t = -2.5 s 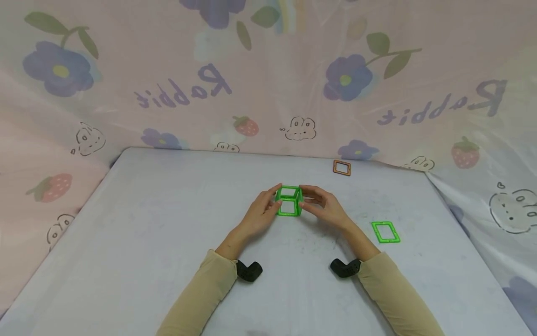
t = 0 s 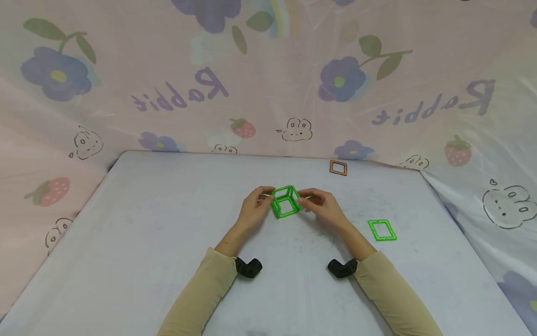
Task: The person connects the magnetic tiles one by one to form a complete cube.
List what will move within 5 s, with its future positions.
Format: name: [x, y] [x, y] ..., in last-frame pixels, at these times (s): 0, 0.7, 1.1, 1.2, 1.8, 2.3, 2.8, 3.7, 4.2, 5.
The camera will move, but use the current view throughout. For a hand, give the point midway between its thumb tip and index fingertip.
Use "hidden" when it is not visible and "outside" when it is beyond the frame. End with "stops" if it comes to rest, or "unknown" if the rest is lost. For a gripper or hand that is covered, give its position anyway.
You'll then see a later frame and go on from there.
right hand: [302, 198] [303, 197] [302, 196] [302, 196] [300, 195] [300, 194] [299, 194] [299, 194] [299, 194] [315, 180]

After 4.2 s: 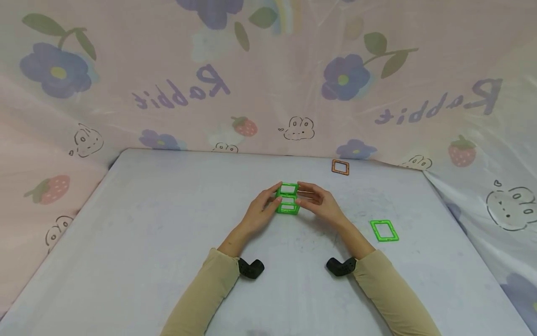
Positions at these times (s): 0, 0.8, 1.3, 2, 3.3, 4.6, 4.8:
right hand: [301, 193] [316, 180] [323, 172] [333, 166] [343, 166] [342, 172] [342, 172]

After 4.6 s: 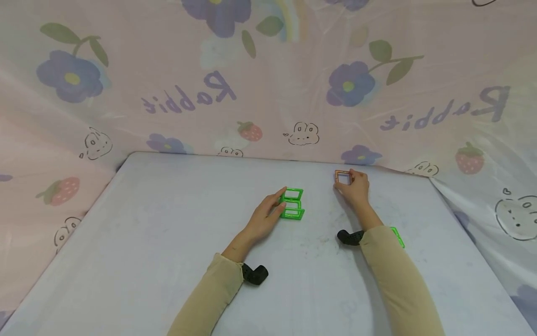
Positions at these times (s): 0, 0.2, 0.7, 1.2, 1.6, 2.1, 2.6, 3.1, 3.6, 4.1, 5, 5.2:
orange and blue square magnetic tile: [343, 177] [344, 178] [341, 180] [337, 181] [333, 183] [325, 188] [319, 191] [314, 196] [310, 199] [306, 201] stops
right hand: [347, 177] [347, 177] [344, 178] [341, 180] [336, 182] [329, 185] [322, 189] [316, 196] [312, 200] [308, 203] stops

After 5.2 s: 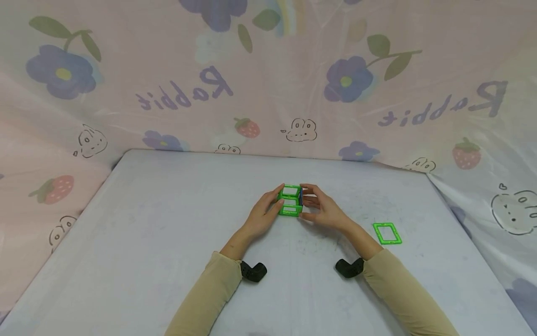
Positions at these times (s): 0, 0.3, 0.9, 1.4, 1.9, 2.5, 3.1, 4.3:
right hand: [302, 201] [303, 201] [313, 202] [324, 205] [336, 209] [349, 217] [366, 224] [390, 235]

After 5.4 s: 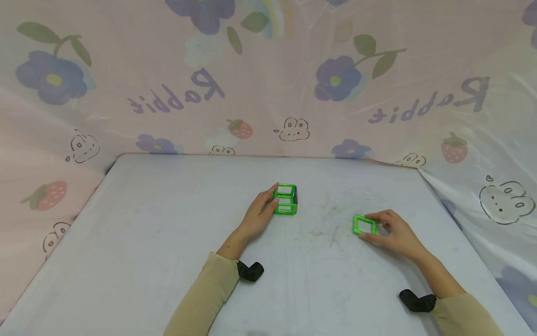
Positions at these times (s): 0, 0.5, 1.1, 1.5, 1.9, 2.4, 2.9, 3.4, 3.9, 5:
green square magnetic tile: [365, 225] [355, 218] [340, 210] [333, 208] [327, 206] [321, 202] [316, 198] [308, 196] [300, 193] [285, 191]
right hand: [368, 228] [358, 221] [343, 212] [337, 210] [330, 208] [323, 204] [318, 201] [310, 198] [301, 195] [288, 193]

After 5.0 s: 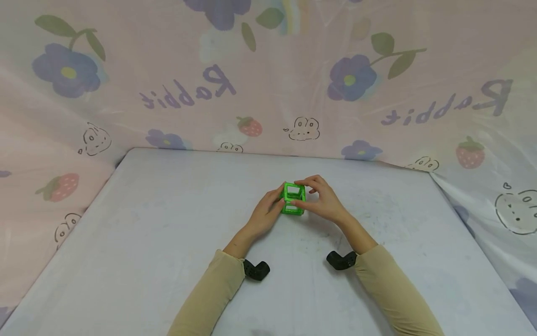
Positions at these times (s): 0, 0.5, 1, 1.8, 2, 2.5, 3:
left hand: [287, 191] [287, 191] [287, 191] [286, 191] [287, 191] [284, 188] [273, 188]
right hand: [296, 194] [297, 194] [298, 194] [297, 193] [298, 194] [302, 193] [311, 196]

